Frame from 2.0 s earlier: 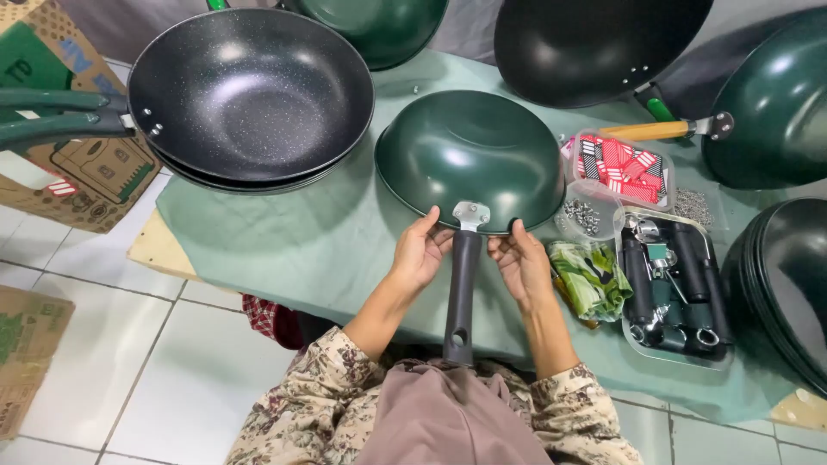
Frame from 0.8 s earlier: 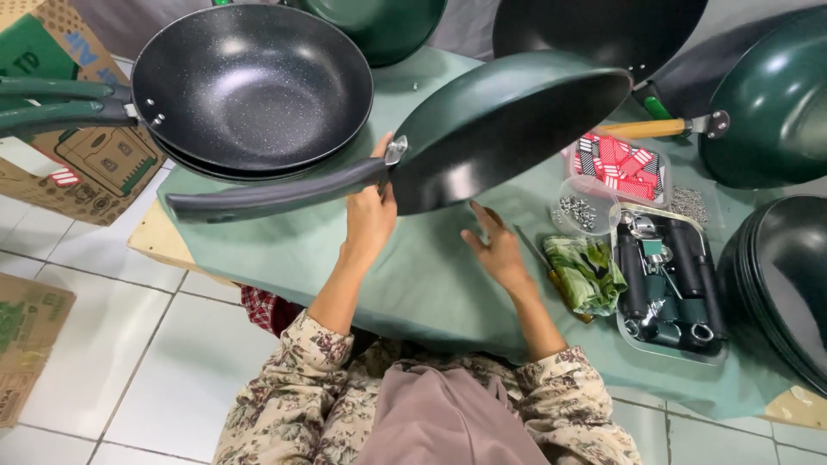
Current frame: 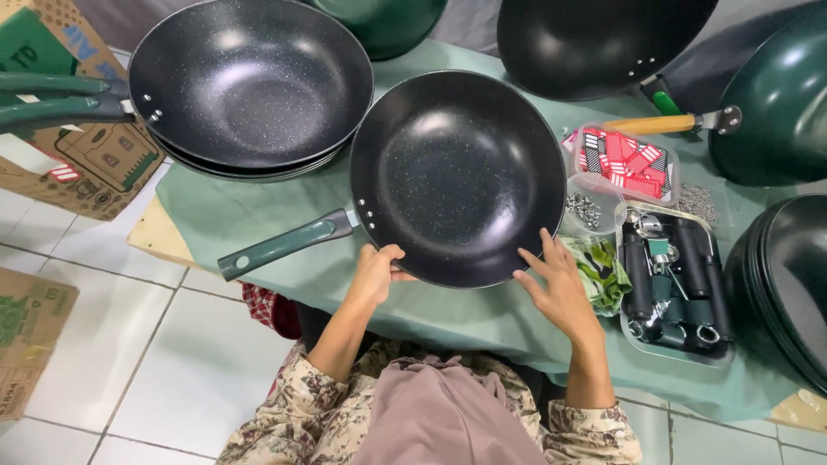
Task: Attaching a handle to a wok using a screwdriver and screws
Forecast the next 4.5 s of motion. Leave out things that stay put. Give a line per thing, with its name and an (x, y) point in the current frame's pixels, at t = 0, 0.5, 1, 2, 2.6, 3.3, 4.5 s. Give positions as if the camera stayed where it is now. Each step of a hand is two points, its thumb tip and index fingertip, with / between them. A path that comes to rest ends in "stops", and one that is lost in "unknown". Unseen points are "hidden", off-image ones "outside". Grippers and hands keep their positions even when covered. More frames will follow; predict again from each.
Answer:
green wok with black interior and green-grey handle: (457, 178) (473, 175) (473, 173) (473, 173) (473, 173) (473, 172) (511, 125)
yellow-handled screwdriver: hidden hidden hidden (571, 282) (538, 226) (480, 199) (491, 150)
left hand: (406, 249)/(401, 246) (416, 224)/(415, 226) (483, 292)/(494, 282) (542, 283)/(548, 263) (374, 220)/(387, 235) (412, 215)/(392, 207) (409, 140)/(408, 104)
right hand: (515, 275)/(518, 252) (527, 259)/(529, 236) (565, 274)/(558, 262) (582, 311)/(586, 288) (546, 243)/(554, 219) (488, 214)/(495, 193) (513, 174)/(521, 144)

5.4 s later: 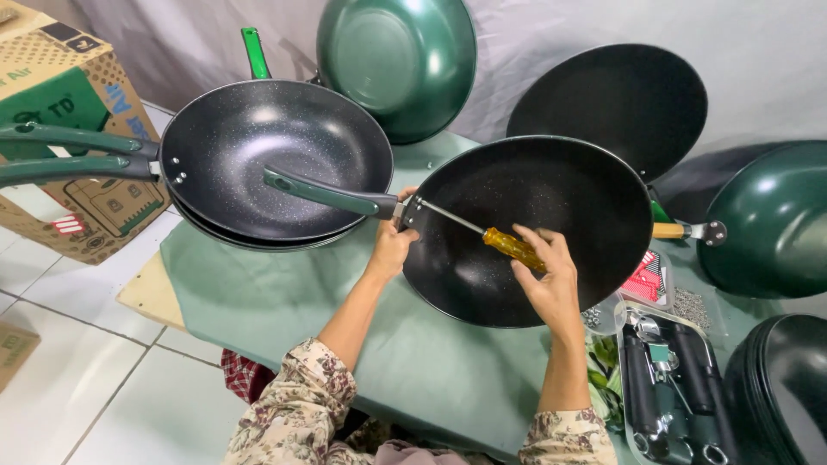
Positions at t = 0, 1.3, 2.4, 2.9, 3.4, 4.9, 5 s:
right hand: (515, 264)/(518, 229) (547, 248)/(546, 234) (539, 263)/(543, 234) (544, 267)/(545, 237) (553, 248)/(545, 232) stops

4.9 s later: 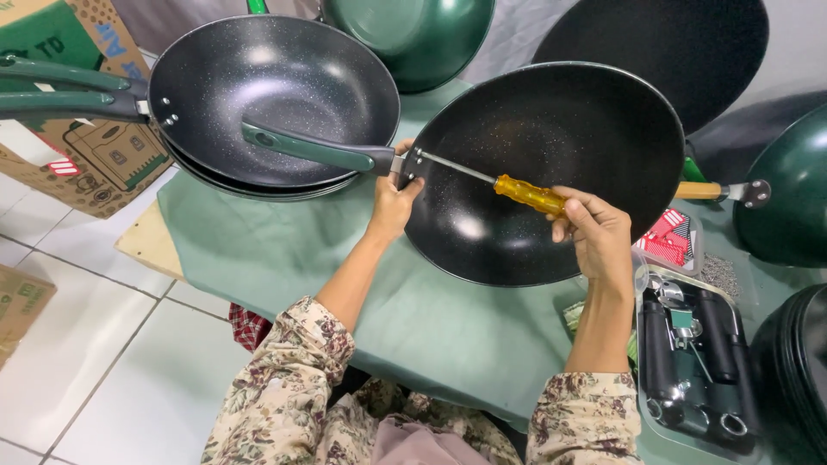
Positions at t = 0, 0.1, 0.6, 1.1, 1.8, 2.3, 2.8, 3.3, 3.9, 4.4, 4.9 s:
right hand: (569, 201)/(560, 188) (569, 197)/(558, 186) (559, 203)/(552, 187) (572, 198)/(555, 189) (563, 204)/(555, 188) (557, 217)/(558, 191) (555, 220)/(559, 189) (559, 206)/(554, 187) (550, 216)/(557, 183) (550, 210)/(552, 183) (561, 205)/(563, 179)

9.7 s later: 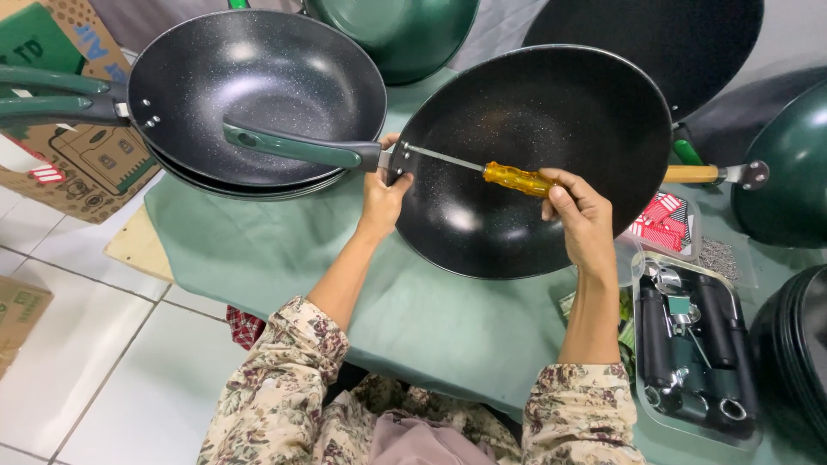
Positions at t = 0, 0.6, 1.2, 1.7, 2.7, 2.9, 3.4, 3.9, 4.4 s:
right hand: (553, 186)/(545, 171) (562, 178)/(543, 169) (561, 181)/(550, 167) (557, 185)/(559, 160) (565, 177)/(552, 166) (561, 180)/(557, 159) (558, 181)/(554, 165) (552, 189)/(551, 165) (556, 177)/(543, 169)

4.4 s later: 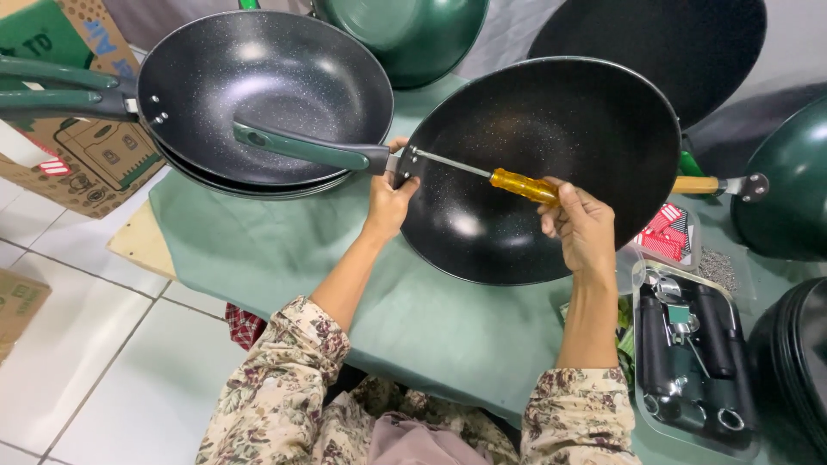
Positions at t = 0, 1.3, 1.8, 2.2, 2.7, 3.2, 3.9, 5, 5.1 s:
right hand: (564, 187)/(550, 178) (562, 188)/(555, 175) (560, 195)/(564, 168) (566, 191)/(559, 174) (570, 193)/(565, 173) (557, 202)/(559, 174) (564, 193)/(560, 176) (554, 200)/(555, 181) (548, 208)/(553, 184)

